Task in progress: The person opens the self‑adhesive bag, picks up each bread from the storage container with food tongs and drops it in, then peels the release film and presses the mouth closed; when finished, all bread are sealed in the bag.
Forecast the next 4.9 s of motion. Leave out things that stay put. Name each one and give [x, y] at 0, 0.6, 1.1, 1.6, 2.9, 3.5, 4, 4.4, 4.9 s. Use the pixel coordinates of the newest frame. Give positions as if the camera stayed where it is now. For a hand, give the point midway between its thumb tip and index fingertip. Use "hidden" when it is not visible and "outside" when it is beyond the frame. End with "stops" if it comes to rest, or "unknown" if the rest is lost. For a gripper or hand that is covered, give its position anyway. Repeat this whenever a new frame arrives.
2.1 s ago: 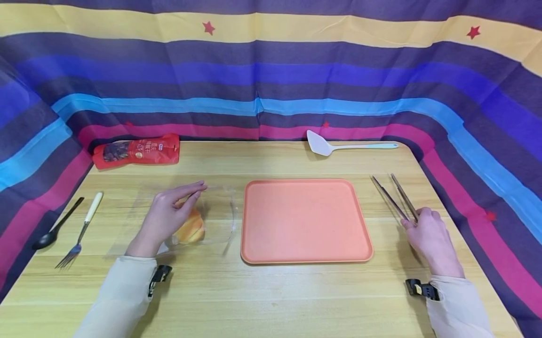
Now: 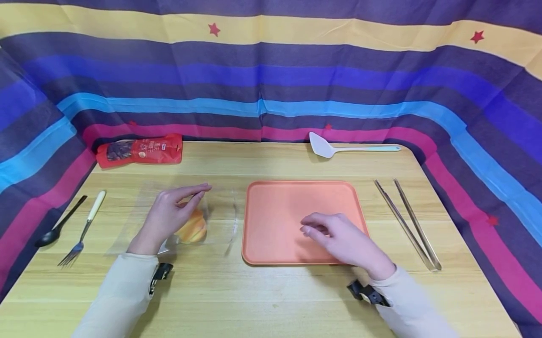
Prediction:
clear self-adhesive bag with bread: [182, 222] [182, 221] [182, 222] [183, 221] [220, 202] [258, 184] [275, 191] [279, 196] [283, 198]
left hand: [201, 195] [201, 195] [201, 194] [201, 194] [196, 165] [229, 157] [248, 171] [252, 168] [272, 183]
right hand: [301, 230] [239, 257] [201, 261] [194, 251] [239, 194] [279, 165] [298, 164] [305, 174] [309, 183]

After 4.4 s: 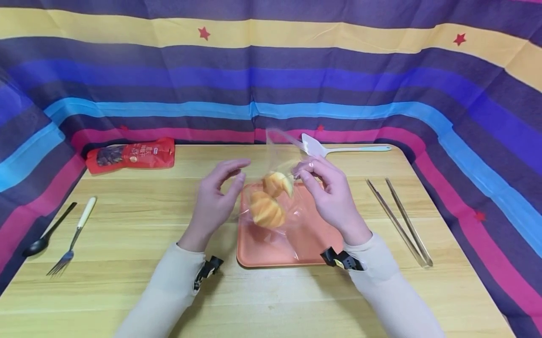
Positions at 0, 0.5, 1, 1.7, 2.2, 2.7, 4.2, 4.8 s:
clear self-adhesive bag with bread: [272, 197] [276, 199] [285, 186] [290, 190] [291, 193] [287, 202] stops
left hand: [244, 170] [265, 184] [242, 173] [244, 173] [243, 172] [247, 178] [246, 183] [248, 176]
right hand: [297, 175] [302, 184] [332, 168] [341, 163] [344, 165] [327, 175] [341, 179] [344, 160]

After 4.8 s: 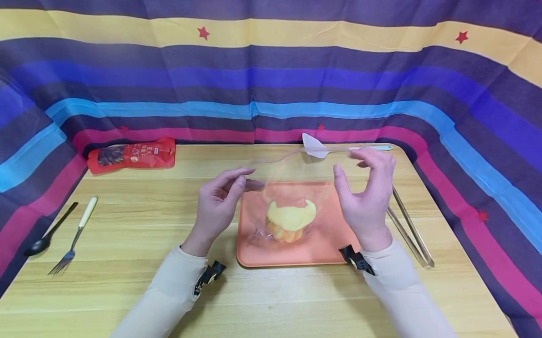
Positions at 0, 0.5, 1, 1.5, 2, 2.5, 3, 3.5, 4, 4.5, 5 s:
clear self-adhesive bag with bread: [290, 202] [282, 211] [278, 212] [278, 212] [277, 212] [277, 212] [276, 211] [278, 211] [279, 209] [281, 204] [280, 203]
thin translucent release film strip: hidden hidden hidden hidden hidden hidden hidden hidden [288, 142] [312, 139] [341, 131]
left hand: [247, 176] [249, 176] [250, 179] [252, 181] [252, 184] [253, 184] [254, 185] [255, 185] [252, 183] [241, 179] [232, 178]
right hand: [344, 159] [256, 181] [245, 173] [248, 175] [248, 177] [253, 176] [252, 178] [256, 181] [275, 161] [322, 127] [381, 108]

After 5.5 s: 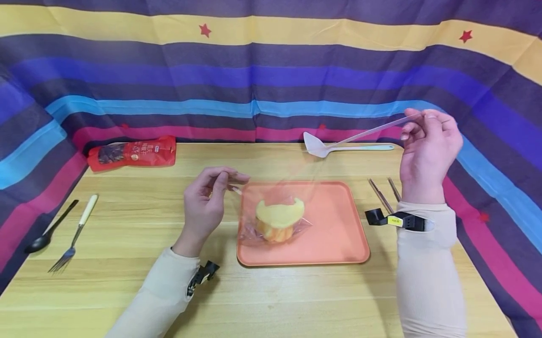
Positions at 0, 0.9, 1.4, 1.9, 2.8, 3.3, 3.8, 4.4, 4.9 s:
thin translucent release film strip: [368, 131] [407, 160] [377, 196] [366, 198] hidden hidden hidden hidden hidden
right hand: [429, 110] [431, 125] [380, 172] [366, 178] [359, 163] [317, 156] [318, 163] [330, 170] [335, 170]

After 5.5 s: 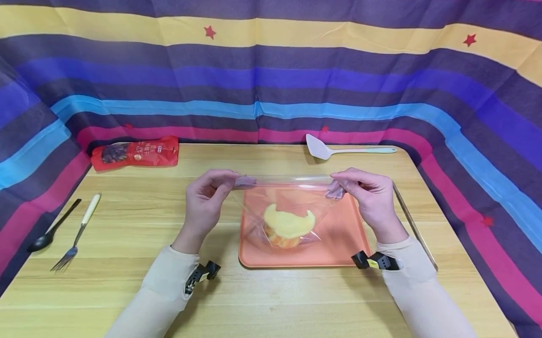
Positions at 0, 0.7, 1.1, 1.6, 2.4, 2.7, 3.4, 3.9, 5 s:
left hand: [233, 178] [231, 180] [235, 177] [237, 183] [240, 182] [244, 186] [245, 190] [246, 189] [240, 185]
right hand: [337, 177] [344, 180] [336, 179] [337, 182] [284, 183] [256, 185] [262, 188] [276, 188] [303, 184]

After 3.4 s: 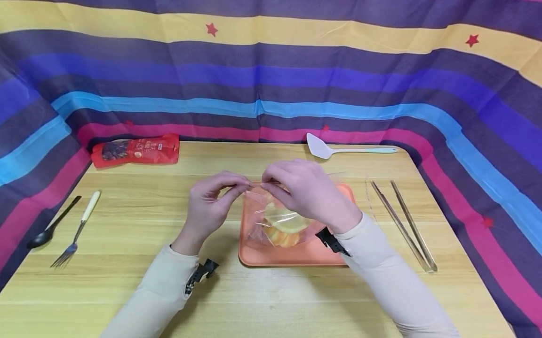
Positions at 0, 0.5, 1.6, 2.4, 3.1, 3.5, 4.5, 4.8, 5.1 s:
clear self-adhesive bag with bread: [285, 214] [287, 214] [288, 214] [283, 214] [286, 208] [282, 208] [194, 250] [191, 229] [191, 218]
left hand: [246, 188] [247, 187] [241, 183] [235, 175] [234, 176] [230, 175] [114, 197] [134, 182] [150, 166]
right hand: [263, 186] [277, 186] [304, 183] [320, 181] [329, 178] [325, 180] [236, 205] [220, 184] [223, 172]

